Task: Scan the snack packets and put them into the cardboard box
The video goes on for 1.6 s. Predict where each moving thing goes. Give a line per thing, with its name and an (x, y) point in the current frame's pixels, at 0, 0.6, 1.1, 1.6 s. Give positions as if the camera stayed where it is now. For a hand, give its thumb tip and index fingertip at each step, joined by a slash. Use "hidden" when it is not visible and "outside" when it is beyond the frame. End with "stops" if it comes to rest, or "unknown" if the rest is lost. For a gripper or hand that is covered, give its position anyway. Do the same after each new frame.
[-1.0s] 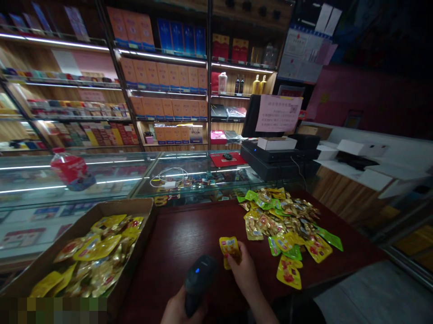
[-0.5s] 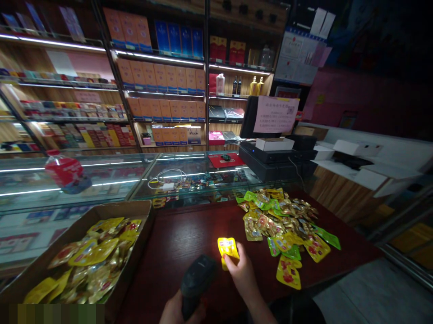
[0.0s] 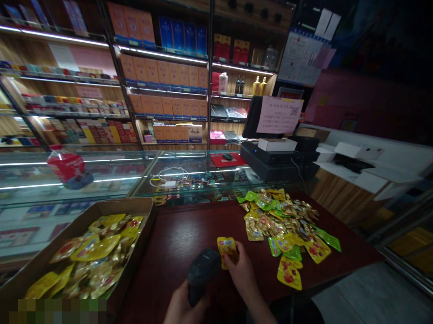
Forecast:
black handheld barcode scanner: (202, 270) (184, 272) (187, 271) (198, 274)
yellow snack packet: (227, 249) (133, 236) hidden hidden
gold foil snack packet: (254, 229) (254, 229) (248, 229) (228, 243)
left hand: (211, 291)/(205, 294) (195, 283)/(190, 289) (198, 285)/(192, 289) (206, 293)/(202, 296)
right hand: (226, 254)/(230, 244) (177, 213)/(184, 197) (248, 230)/(250, 216) (230, 243)/(232, 241)

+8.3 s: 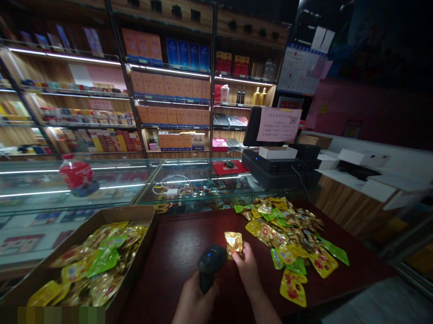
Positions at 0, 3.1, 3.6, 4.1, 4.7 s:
black handheld barcode scanner: (211, 263) hidden hidden (217, 293) (224, 284)
right hand: (233, 251)/(236, 244) (239, 273)/(244, 248) stops

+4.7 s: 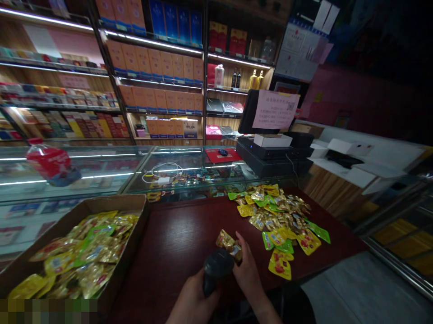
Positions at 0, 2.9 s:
black handheld barcode scanner: (217, 268) (194, 266)
yellow snack packet: (278, 237) (224, 243)
left hand: (219, 294)/(221, 287) (204, 284)/(197, 288)
right hand: (233, 257)/(236, 234) (235, 248)/(227, 249)

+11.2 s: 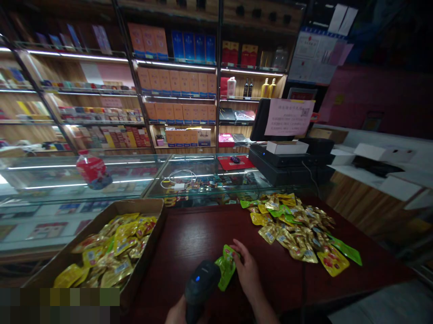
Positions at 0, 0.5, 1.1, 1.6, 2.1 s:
green snack packet: (226, 266) (231, 260) (232, 259) (225, 251) (223, 250)
right hand: (234, 250)/(233, 239) (244, 248)/(245, 234) (242, 252)/(240, 238) (234, 247)/(231, 232) (231, 246)/(229, 232)

